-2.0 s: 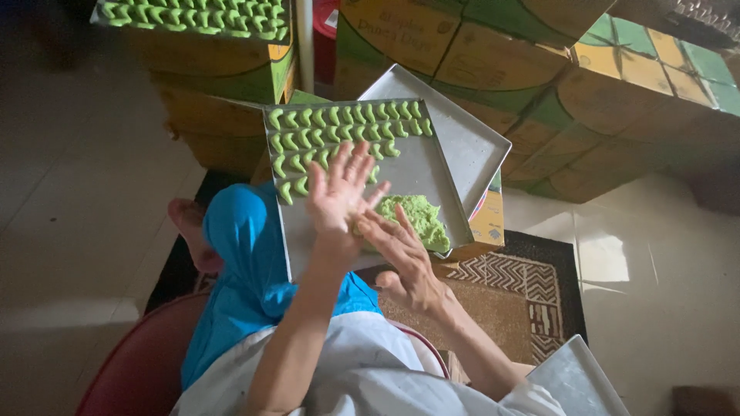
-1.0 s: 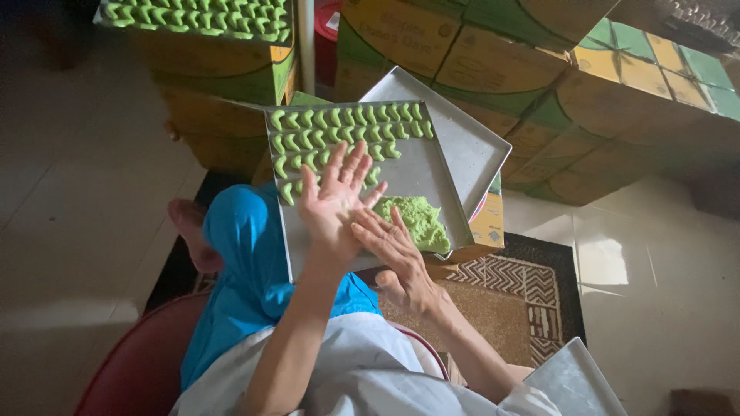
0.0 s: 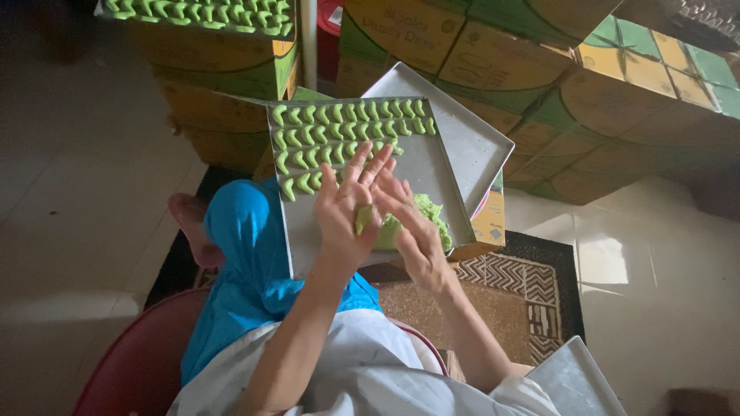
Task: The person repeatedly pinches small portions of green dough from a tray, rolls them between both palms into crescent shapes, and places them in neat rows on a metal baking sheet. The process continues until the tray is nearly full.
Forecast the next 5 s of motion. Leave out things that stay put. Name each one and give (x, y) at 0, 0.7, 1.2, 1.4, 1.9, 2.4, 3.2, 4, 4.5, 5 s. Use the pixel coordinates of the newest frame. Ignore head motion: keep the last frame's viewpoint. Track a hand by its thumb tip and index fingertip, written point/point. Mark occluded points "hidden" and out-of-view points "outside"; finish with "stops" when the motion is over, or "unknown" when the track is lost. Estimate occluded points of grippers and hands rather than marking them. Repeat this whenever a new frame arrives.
small green dough crescent: (362, 218) (396, 193) (404, 193) (403, 195) (425, 147) (406, 148) stops
left hand: (318, 164)/(365, 140) (385, 181)/(397, 186) (394, 187)/(400, 192) (397, 189)/(404, 192) (365, 185)/(375, 174) (352, 183)/(362, 172) (334, 174)/(354, 166) (351, 183)/(358, 172) (359, 185)/(364, 174) (361, 184)/(365, 174)
right hand: (400, 234)/(371, 188) (399, 195)/(399, 183) (403, 195)/(403, 179) (405, 195)/(404, 180) (426, 147)/(425, 137) (407, 143)/(401, 133) (418, 187)/(410, 180) (393, 225)/(390, 221) (399, 222)/(399, 215) (407, 229)/(405, 208)

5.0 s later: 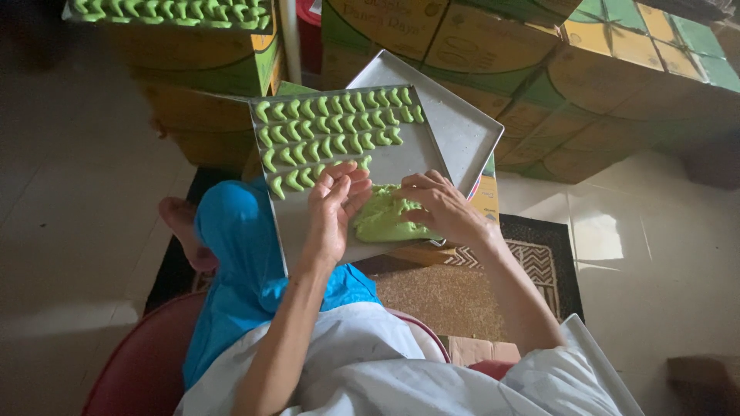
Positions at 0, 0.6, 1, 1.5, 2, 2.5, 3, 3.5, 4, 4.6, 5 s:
small green dough crescent: hidden hidden hidden (388, 191) (368, 202) (346, 214) hidden hidden hidden hidden hidden
left hand: (349, 176)/(352, 165) (349, 179)/(353, 167) (350, 179)/(355, 168) (350, 166)/(379, 155) (330, 166)/(373, 146) (303, 160)/(346, 135) (319, 167)/(369, 143) (302, 162)/(347, 136) (322, 170)/(372, 145) (309, 169)/(353, 143) (313, 171)/(364, 145)
right hand: (399, 218)/(395, 197) (404, 193)/(400, 190) (400, 194)/(396, 186) (393, 201)/(390, 189) (368, 255)/(348, 192) (373, 274)/(347, 218) (362, 261)/(345, 194) (365, 292)/(343, 235) (361, 279)/(344, 208) (370, 286)/(348, 217) (367, 275)/(350, 208)

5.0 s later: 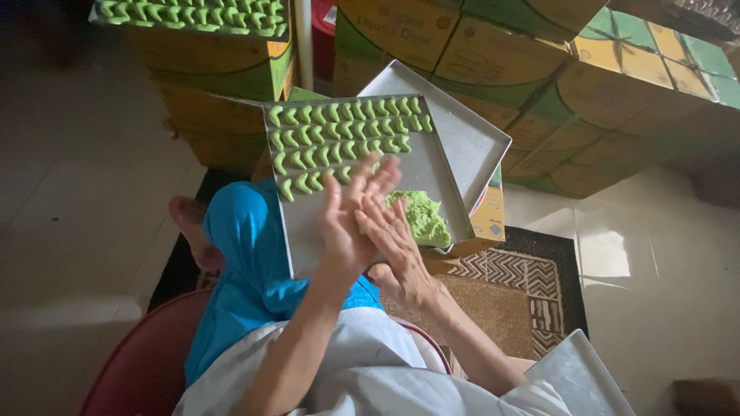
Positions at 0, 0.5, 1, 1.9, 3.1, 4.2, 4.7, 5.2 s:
small green dough crescent: hidden (347, 229) hidden hidden (360, 225) (386, 190) (383, 185) (442, 143)
left hand: (322, 175)/(373, 151) (293, 171)/(345, 137) (320, 174)/(367, 148) (303, 172)/(347, 144) (321, 169)/(371, 143) (379, 191)/(378, 189) (382, 196)/(379, 190) (352, 186)/(358, 185)
right hand: (372, 278)/(357, 212) (373, 284)/(351, 227) (369, 285)/(352, 221) (370, 288)/(350, 226) (367, 231)/(359, 208) (393, 205)/(401, 182) (386, 203)/(391, 195) (449, 150)/(448, 143)

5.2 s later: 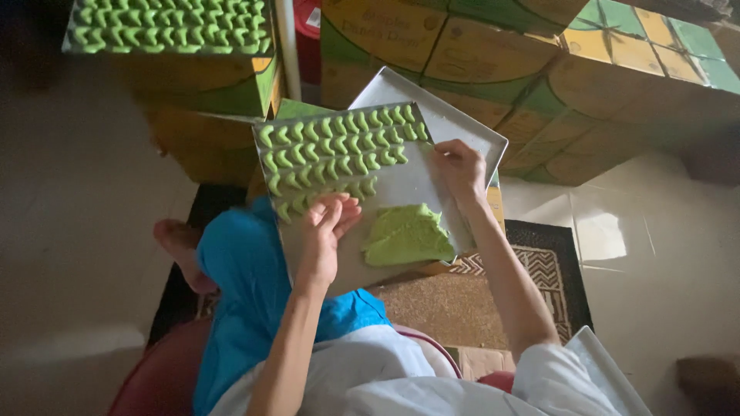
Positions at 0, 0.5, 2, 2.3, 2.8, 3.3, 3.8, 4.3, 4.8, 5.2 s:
small green dough crescent: (429, 153) (422, 155) (399, 165) stops
left hand: (340, 199)/(347, 197) (335, 203)/(344, 198) (340, 234)/(343, 228) (339, 235)/(342, 230) (370, 246)/(372, 231) (379, 221)/(377, 213) (384, 238)/(378, 236) (388, 234)/(387, 228) (390, 217)/(391, 195) (319, 186)/(354, 160)
right hand: (437, 154)/(435, 147) (421, 160)/(424, 152) (377, 260)/(386, 269) (378, 262)/(375, 255) (389, 236)/(380, 232) (389, 236)/(381, 228) (400, 233)/(392, 224) (406, 227)/(405, 216) (415, 224)/(409, 215) (357, 298)/(345, 244)

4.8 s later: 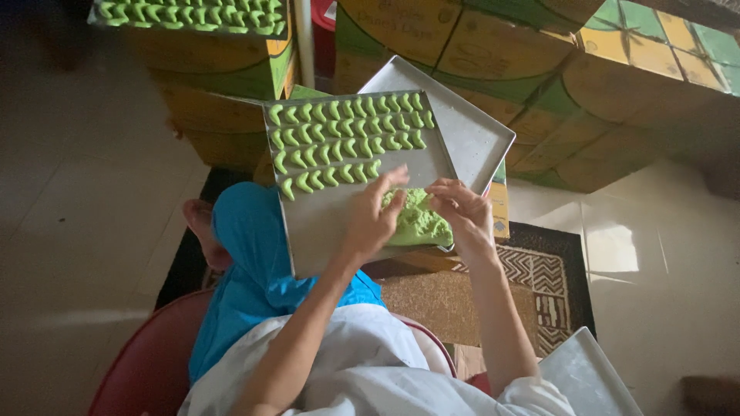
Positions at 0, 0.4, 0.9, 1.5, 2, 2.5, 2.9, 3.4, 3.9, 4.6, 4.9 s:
small green dough crescent: (429, 201) hidden hidden hidden hidden hidden (349, 221) (350, 222) (351, 222) stops
left hand: (407, 190)/(409, 170) (340, 155)/(374, 134) (342, 165)/(391, 147) (310, 161)/(356, 135) (336, 168)/(384, 148) (294, 165)/(339, 137) (304, 165)/(352, 138) (319, 168)/(373, 144) (301, 166)/(347, 134) stops
right hand: (431, 199)/(426, 190) (373, 259)/(362, 210) (358, 268)/(349, 195) (383, 272)/(357, 210) (373, 265)/(355, 198) (374, 285)/(352, 224) (372, 286)/(354, 220) (372, 281)/(356, 210) (368, 293)/(357, 222) (366, 287)/(352, 223) (378, 284)/(351, 231)

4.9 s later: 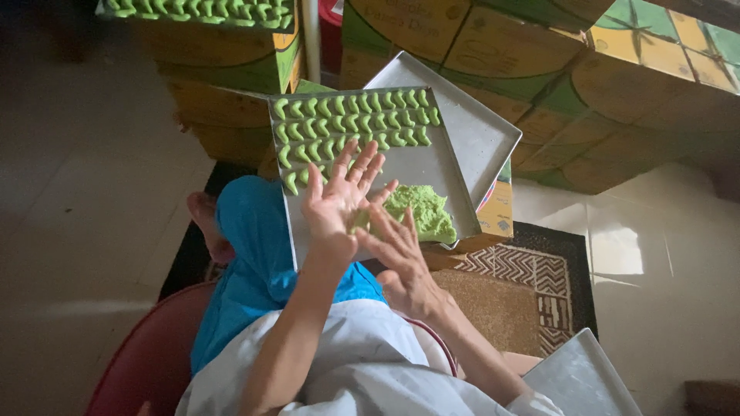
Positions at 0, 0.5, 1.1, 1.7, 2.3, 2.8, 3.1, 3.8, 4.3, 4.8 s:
small green dough crescent: (358, 221) (373, 227) (398, 200) (437, 160) (433, 137) stops
left hand: (307, 161)/(352, 136) (339, 161)/(379, 142) (389, 197)/(393, 190) (365, 180)/(377, 169) (350, 182)/(360, 170) (344, 181)/(354, 169) (343, 182)/(352, 170) (369, 188)/(373, 175) (388, 198)/(389, 185) (380, 201)/(385, 185)
right hand: (379, 284)/(353, 229) (373, 231)/(375, 213) (401, 209)/(399, 189) (451, 162)/(449, 150) (436, 134)/(428, 127) (436, 142)/(443, 131) (441, 144)/(441, 142) (399, 228)/(388, 204) (396, 208)/(395, 204) (409, 200)/(398, 196)

